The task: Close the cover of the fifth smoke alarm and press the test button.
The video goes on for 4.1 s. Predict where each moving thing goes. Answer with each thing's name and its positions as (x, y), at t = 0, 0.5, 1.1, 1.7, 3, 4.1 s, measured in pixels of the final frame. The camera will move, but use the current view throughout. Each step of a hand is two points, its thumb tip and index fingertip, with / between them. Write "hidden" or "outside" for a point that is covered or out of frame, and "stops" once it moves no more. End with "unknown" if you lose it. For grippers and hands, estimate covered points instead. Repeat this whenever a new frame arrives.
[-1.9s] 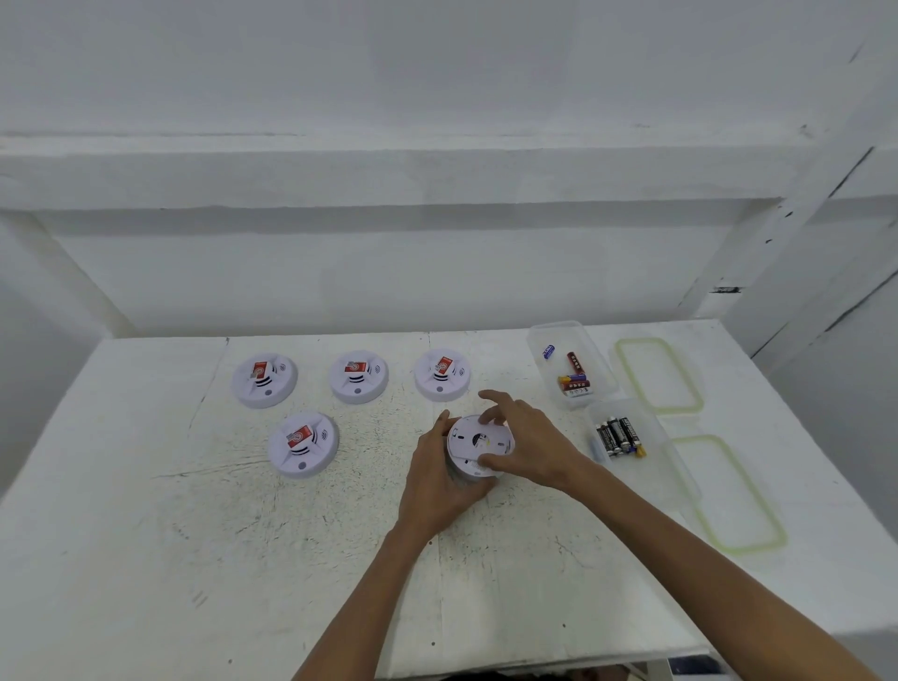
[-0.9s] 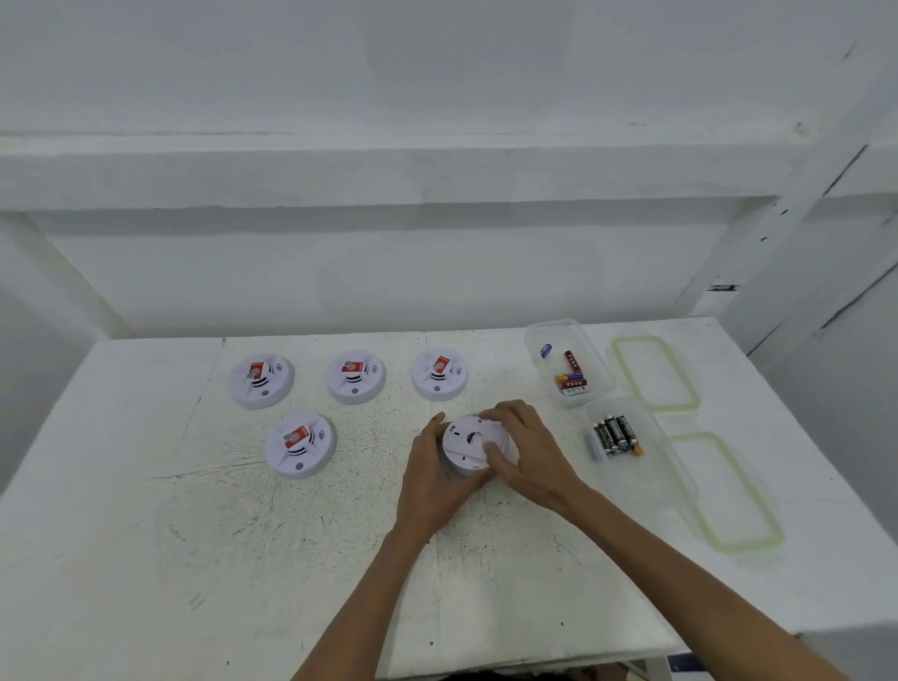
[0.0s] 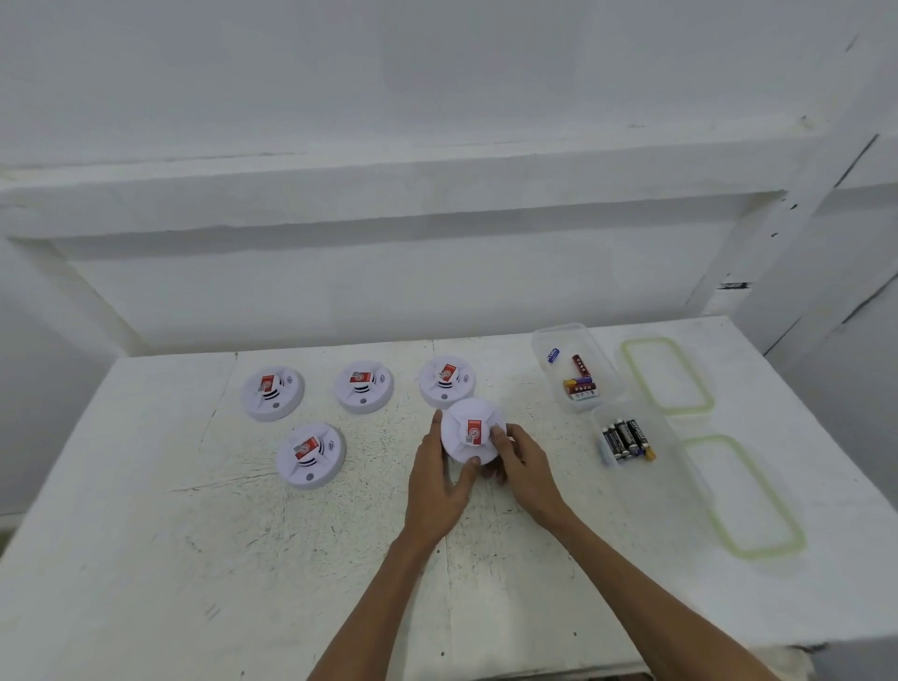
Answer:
left hand: (478, 455)/(451, 415) (480, 455)/(451, 412) (480, 456)/(450, 415) (449, 444)/(446, 416) stops

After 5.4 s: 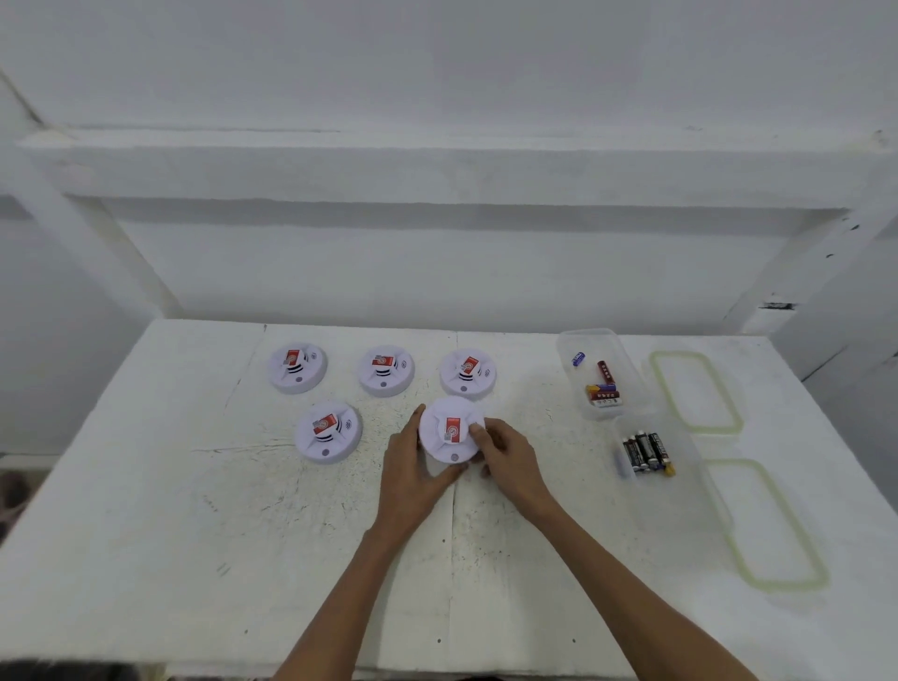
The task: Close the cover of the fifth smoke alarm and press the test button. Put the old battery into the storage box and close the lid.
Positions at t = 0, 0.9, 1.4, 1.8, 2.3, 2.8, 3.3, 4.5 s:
round white smoke alarm: (452, 428) (441, 434) (430, 437) stops
clear lid with green rim: (695, 392) (695, 392) (695, 392) (695, 392) (695, 392) (694, 368) (631, 344) (612, 361)
clear plastic box with colorful batteries: (599, 372) (599, 372) (599, 372) (599, 372) (599, 372) (616, 364) stops
left hand: (469, 457)/(433, 407) (462, 461)/(419, 423) (501, 426)/(488, 392) (600, 416)/(598, 393) (599, 405)/(574, 372) (611, 400)/(592, 356) (589, 343)/(597, 357) (595, 364)/(571, 361)
right hand: (476, 425)/(471, 432) (451, 447)/(470, 418) (502, 412)/(498, 396) (636, 405)/(619, 399) (714, 426)/(754, 407) (719, 381)/(736, 378) (622, 380)/(625, 364) (652, 360)/(659, 355)

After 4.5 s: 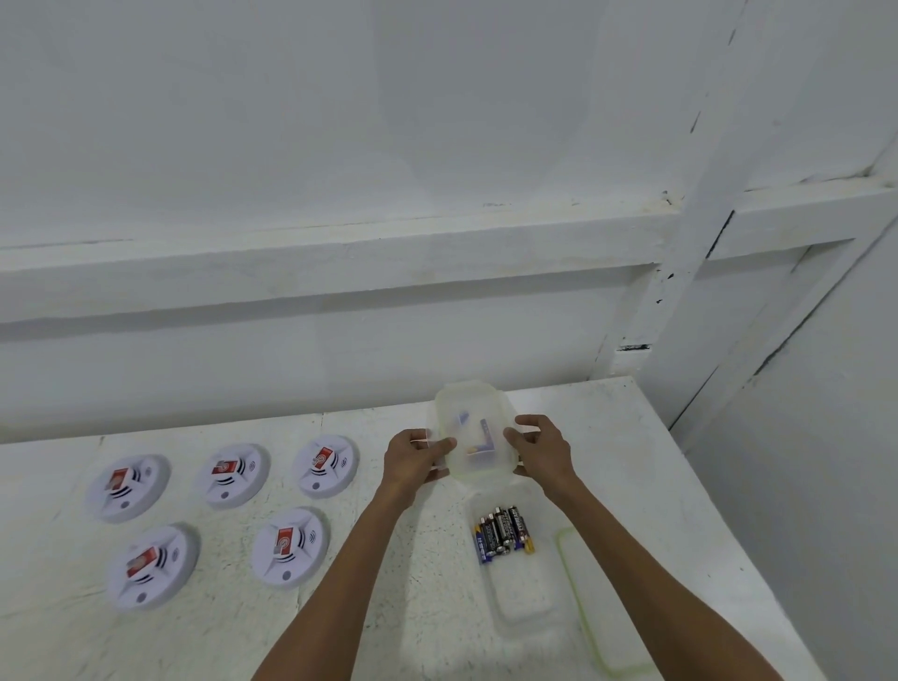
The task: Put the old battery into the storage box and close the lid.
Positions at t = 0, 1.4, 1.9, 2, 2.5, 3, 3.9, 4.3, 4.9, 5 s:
clear lid with green rim: (606, 604) (606, 604) (606, 604) (606, 604) (606, 604) (606, 604) (606, 604) (606, 604) (604, 557) (568, 550)
clear plastic box with black batteries: (515, 559) (515, 559) (515, 559) (515, 559) (515, 559) (515, 559) (515, 559) (509, 549) (520, 582) (518, 583)
left hand: (453, 441)/(434, 437) (454, 437)/(448, 430) (454, 439)/(448, 429) (454, 437)/(449, 429) (453, 440)/(449, 428) (453, 437)/(449, 424) (453, 439)/(447, 439) (491, 537)/(480, 528) (489, 567)/(495, 583) (478, 555)/(498, 574)
right hand: (508, 430)/(518, 421) (490, 441)/(495, 406) (490, 482)/(503, 417) (492, 481)/(503, 421) (472, 441)/(488, 369) (472, 432)/(483, 367) (508, 418)/(525, 410) (604, 551)/(661, 511) (617, 545)/(629, 520) (576, 545)/(588, 515)

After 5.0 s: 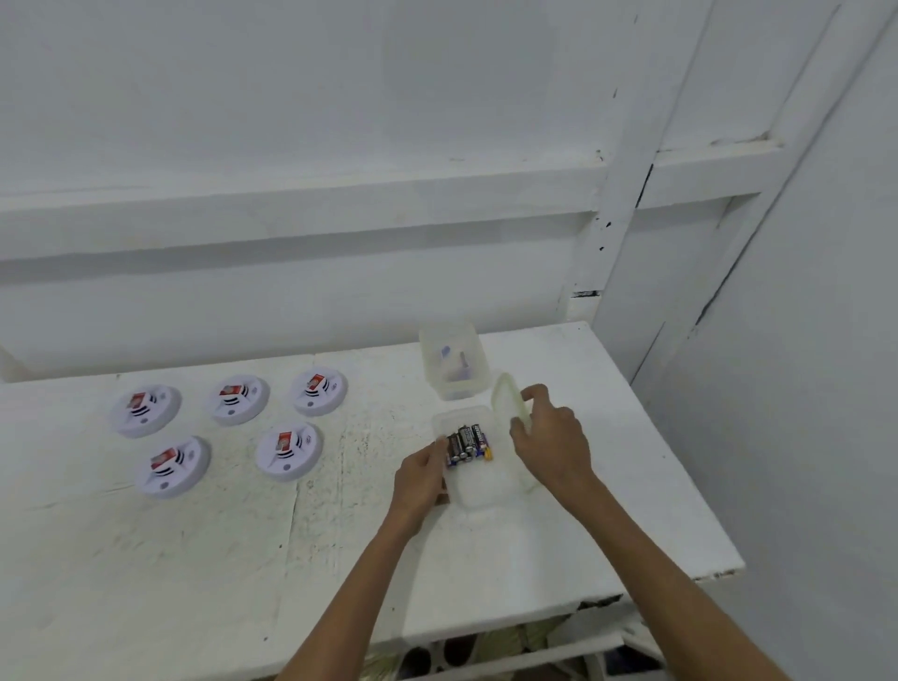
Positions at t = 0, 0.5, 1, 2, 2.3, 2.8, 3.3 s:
clear lid with green rim: (512, 425) (471, 455) (469, 450) (470, 454) (467, 455) (471, 456) (473, 459)
left hand: (442, 437)/(459, 453) (443, 449)/(441, 451) (438, 435)/(429, 451) (445, 446)/(432, 452) stops
right hand: (517, 418)/(528, 399) (487, 447)/(506, 429) (491, 437)/(507, 423) (497, 439)/(503, 432) (472, 490)/(487, 446) (477, 517)/(497, 435) (453, 431)/(468, 391)

